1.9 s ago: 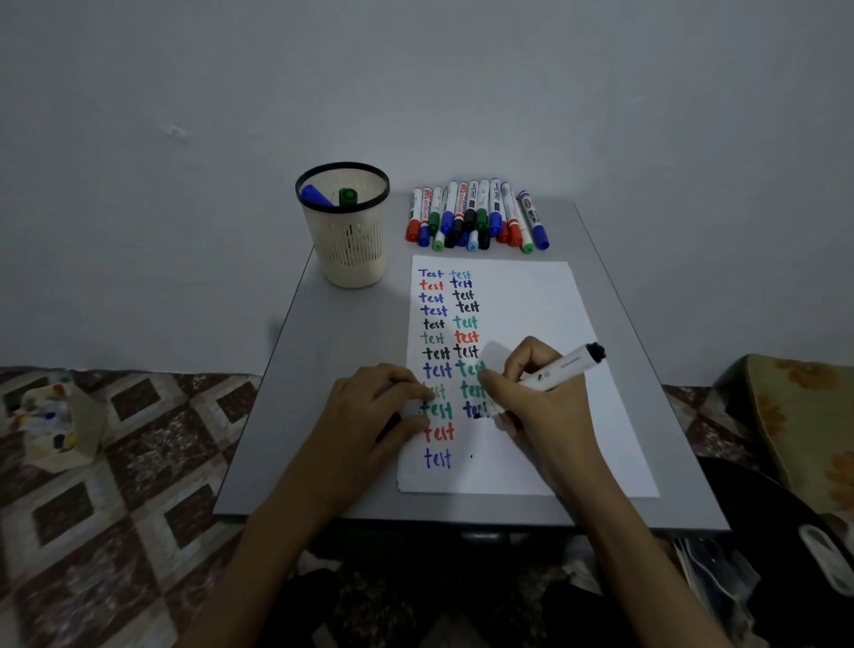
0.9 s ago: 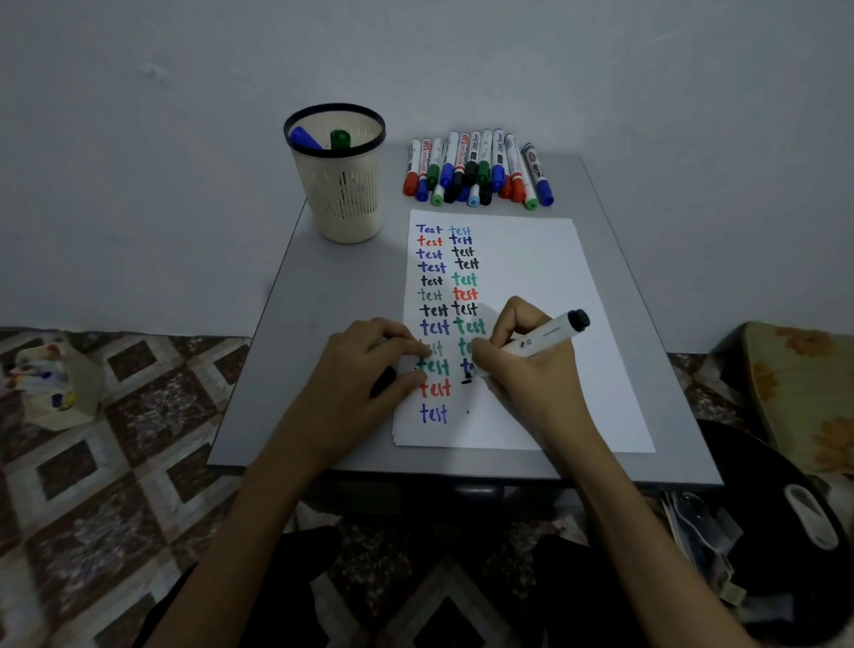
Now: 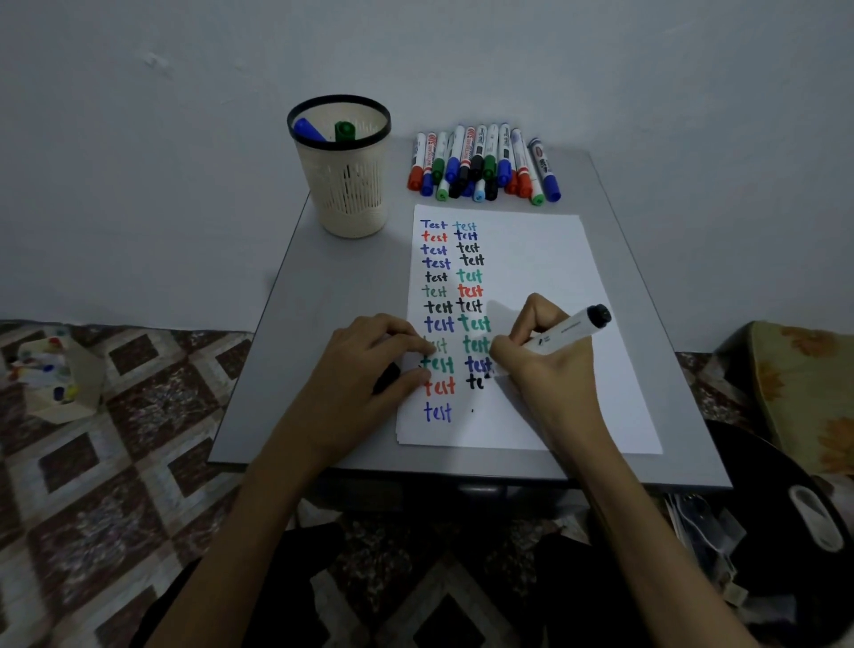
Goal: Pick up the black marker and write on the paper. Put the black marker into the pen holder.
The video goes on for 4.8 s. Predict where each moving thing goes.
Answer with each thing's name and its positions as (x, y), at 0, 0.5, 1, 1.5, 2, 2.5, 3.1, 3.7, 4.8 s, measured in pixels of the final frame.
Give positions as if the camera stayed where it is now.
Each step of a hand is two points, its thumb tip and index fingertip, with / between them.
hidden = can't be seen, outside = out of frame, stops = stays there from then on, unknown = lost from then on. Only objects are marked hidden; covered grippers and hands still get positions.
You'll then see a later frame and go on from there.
black marker: (555, 338) (561, 335) (570, 337) (549, 330) (508, 358) (475, 377) (504, 383) (458, 272) (353, 132)
black marker cap: (387, 378) (387, 378) (388, 378) (369, 371) (412, 370) (402, 364) (442, 384) (426, 255) (351, 115)
left hand: (427, 367)/(430, 346) (428, 367)/(430, 347) (429, 369)/(430, 344) (394, 377)/(395, 357) (436, 382)/(435, 350) (428, 379)/(425, 345) (452, 389)/(447, 358) (395, 345)/(384, 297) (363, 354)/(367, 322)
right hand: (495, 347)/(527, 356) (503, 346)/(531, 357) (502, 339)/(532, 352) (541, 294)/(524, 318) (494, 320)/(516, 350) (476, 379)/(452, 348) (407, 376)/(476, 393) (428, 276)/(436, 285) (439, 65)/(426, 45)

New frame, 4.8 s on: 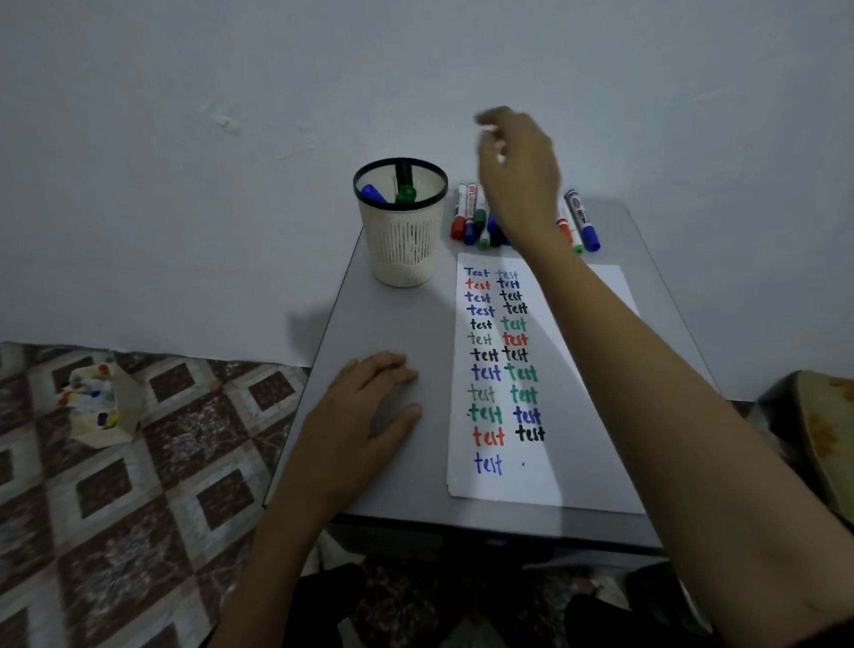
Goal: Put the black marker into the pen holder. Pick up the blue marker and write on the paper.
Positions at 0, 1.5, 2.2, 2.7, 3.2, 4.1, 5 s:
blue marker: (582, 220) (550, 383) (609, 373) (634, 410) (613, 403) (610, 403) (620, 403)
left hand: (415, 402)/(417, 368) (501, 413)/(517, 388) (520, 461)/(508, 371) (514, 493)/(487, 417) (493, 467)/(480, 413) stops
right hand: (492, 133)/(479, 115) (501, 392)/(524, 424) (593, 352)/(607, 372) (553, 396)/(576, 404) (545, 403)/(578, 418) (547, 411)/(576, 421) (559, 416)/(584, 421)

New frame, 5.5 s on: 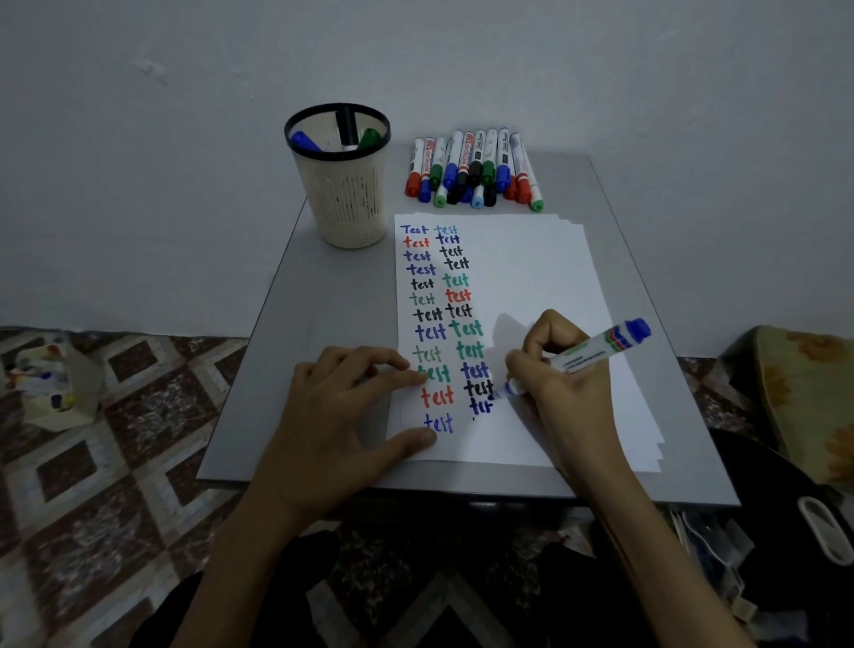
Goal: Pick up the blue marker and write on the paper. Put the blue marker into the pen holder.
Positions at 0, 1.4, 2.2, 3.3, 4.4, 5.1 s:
blue marker: (576, 358) (512, 375) (505, 362) outside (394, 144) (394, 144)
blue marker cap: hidden (397, 392) (422, 374) outside (395, 129) (395, 129)
white marker with green ends: (531, 179) (531, 179) (531, 179) hidden hidden (572, 176)
cream pen holder with black rim: (343, 176) (343, 176) (343, 176) (343, 176) (348, 190) (354, 194)
left hand: (433, 429)/(425, 373) (418, 404)/(414, 369) (442, 382)/(431, 353) (387, 217)/(279, 159) (385, 224)/(309, 161) (338, 249)/(269, 203)
right hand: (512, 366)/(537, 373) (488, 343)/(526, 368) (473, 336)/(518, 360) (440, 8)/outside (495, 150)/(481, 132) (589, 176)/(593, 162)

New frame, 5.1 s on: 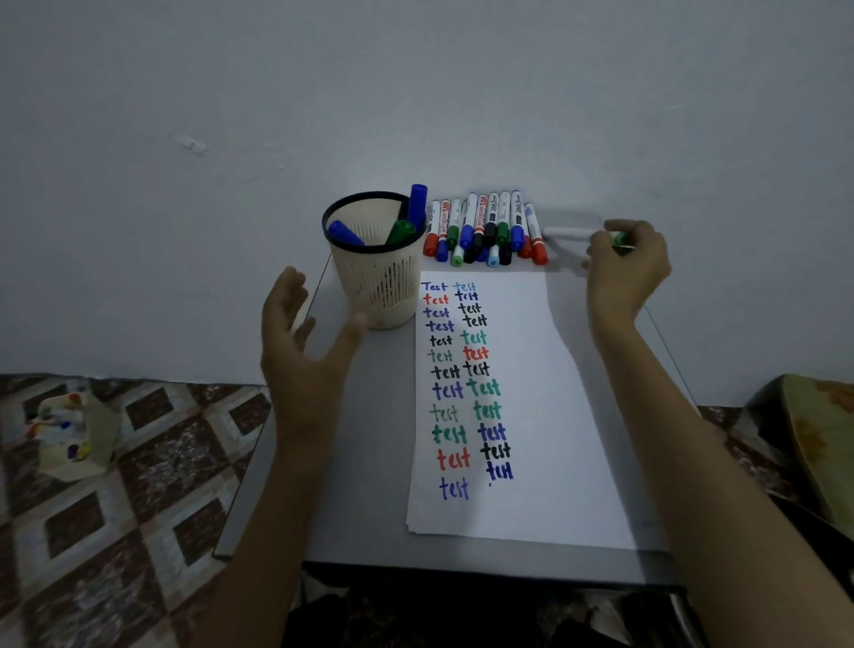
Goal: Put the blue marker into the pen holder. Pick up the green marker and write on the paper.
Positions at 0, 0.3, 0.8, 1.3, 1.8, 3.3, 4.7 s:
white marker with green ends: (584, 236) (538, 300) (515, 347) (592, 358) (620, 447) (603, 444) (595, 429)
white and green marker cap: hidden hidden (484, 431) (519, 422) hidden hidden hidden
left hand: (362, 315)/(298, 272) (446, 365)/(460, 362) (497, 396)/(507, 403) (541, 410)/(559, 417) (442, 461)/(455, 425) stops
right hand: (602, 239)/(605, 226) (554, 328)/(574, 332) (525, 366)/(521, 375) (531, 351)/(537, 382) (520, 433)/(550, 439) (518, 461)/(550, 470) (505, 450)/(535, 466)

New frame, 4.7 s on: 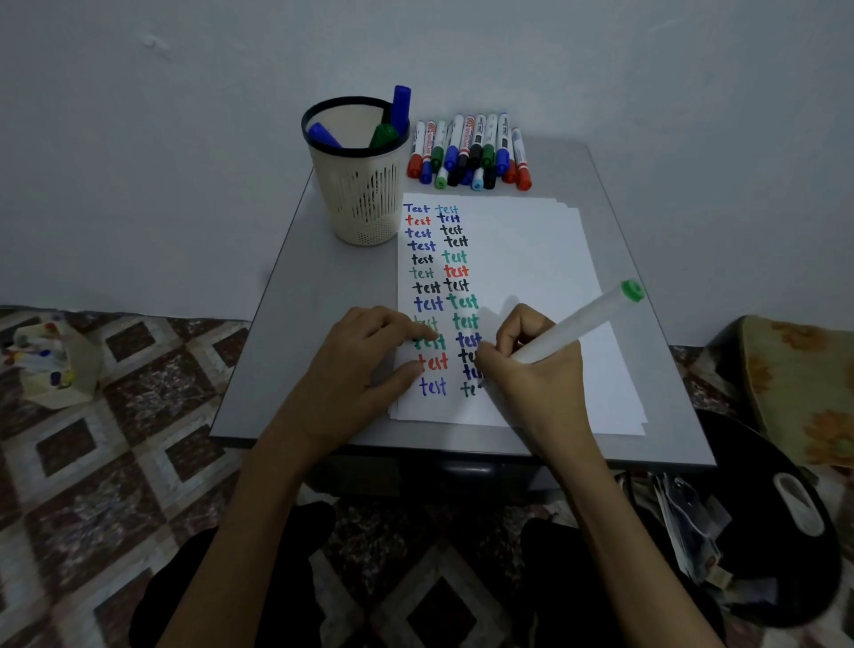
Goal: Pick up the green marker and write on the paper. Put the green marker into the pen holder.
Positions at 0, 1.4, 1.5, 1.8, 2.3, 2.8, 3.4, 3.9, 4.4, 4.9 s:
white marker with green ends: (563, 333) (588, 347) (575, 340) (547, 335) (522, 331) (420, 165) (352, 121) stops
white and green marker cap: hidden (390, 330) (396, 335) (406, 347) (412, 348) (341, 149) (348, 87) stops
red marker: (520, 159) (520, 159) (520, 159) (520, 159) (520, 159) (520, 159) (520, 159) (520, 150) (543, 167) (554, 271)
red marker cap: (523, 179) (523, 179) (523, 179) (523, 179) (523, 179) (523, 179) (523, 179) (514, 207) (502, 245) (485, 297)
left hand: (424, 360)/(429, 331) (399, 335)/(412, 274) (410, 346)/(407, 289) (414, 355)/(419, 325) (431, 356)/(425, 324) (364, 158)/(353, 116) (360, 107)/(342, 50) (433, 352)/(420, 293) (427, 349)/(420, 294) (441, 334)/(432, 285)
right hand: (480, 352)/(506, 364) (532, 296)/(523, 311) (531, 289)/(523, 322) (491, 296)/(520, 331) (459, 304)/(498, 329) (502, 239)/(467, 267) (459, 301)/(450, 305) (509, 187)/(513, 175) (547, 163)/(554, 172) (476, 298)/(487, 296)

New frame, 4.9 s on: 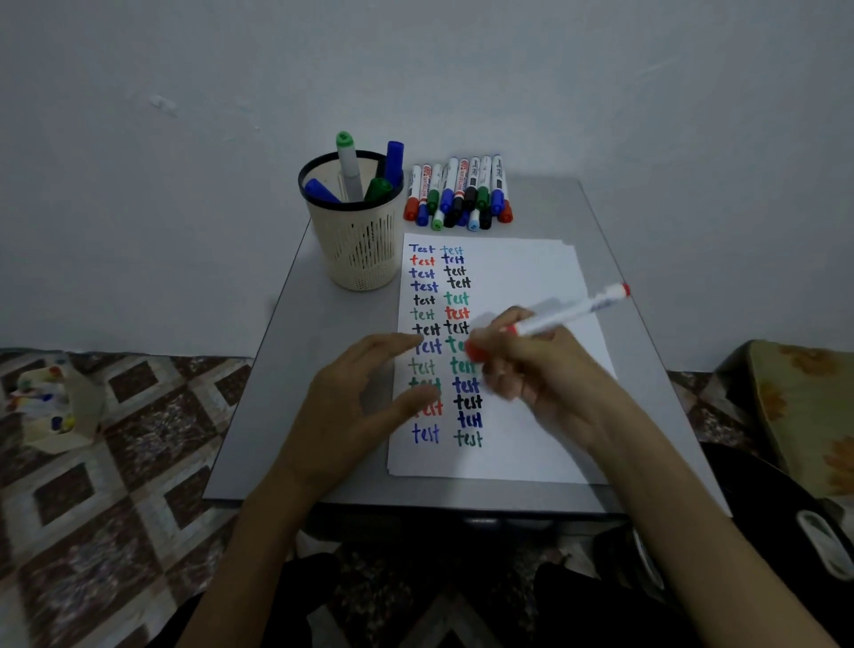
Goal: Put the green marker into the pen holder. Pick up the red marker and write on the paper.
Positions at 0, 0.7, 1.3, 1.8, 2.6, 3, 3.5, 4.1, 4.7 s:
red marker: (550, 319) (534, 374) (595, 346) (598, 374) (511, 208) stops
red marker cap: (480, 349) (463, 403) (417, 388) (386, 378) hidden hidden hidden (383, 398) (383, 398)
stack of white paper: (502, 351) (502, 351) (502, 351) (498, 362) (493, 377) stops
left hand: (437, 386)/(428, 334) (492, 399)/(499, 385) (428, 367)/(444, 348) (433, 426)/(435, 383) (431, 394)/(434, 349) stops
right hand: (473, 347)/(483, 345) (474, 355)/(518, 390) (560, 319)/(534, 317) (536, 371)/(536, 349) (461, 232)/(483, 224) (463, 240)/(485, 229) stops

